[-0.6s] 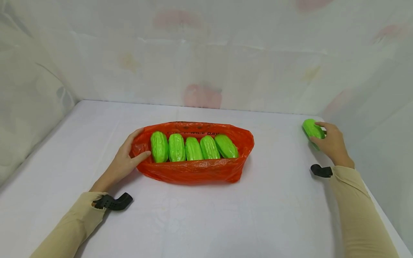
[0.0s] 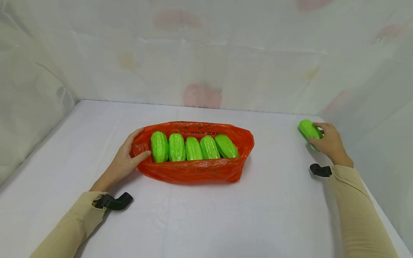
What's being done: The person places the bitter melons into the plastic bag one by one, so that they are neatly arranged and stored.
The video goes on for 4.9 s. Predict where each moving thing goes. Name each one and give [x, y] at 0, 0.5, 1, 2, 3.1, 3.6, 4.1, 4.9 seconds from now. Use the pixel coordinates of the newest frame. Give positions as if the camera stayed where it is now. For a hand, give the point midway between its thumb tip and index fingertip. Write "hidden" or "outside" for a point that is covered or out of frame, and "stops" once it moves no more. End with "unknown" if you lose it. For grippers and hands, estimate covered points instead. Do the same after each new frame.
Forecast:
green bitter melon: [310, 132] [305, 132] [302, 132] [293, 126] [278, 119] [271, 117] [262, 116] hidden
right hand: [309, 131] [300, 132] [297, 131] [287, 126] [273, 119] [265, 117] [255, 116] unknown

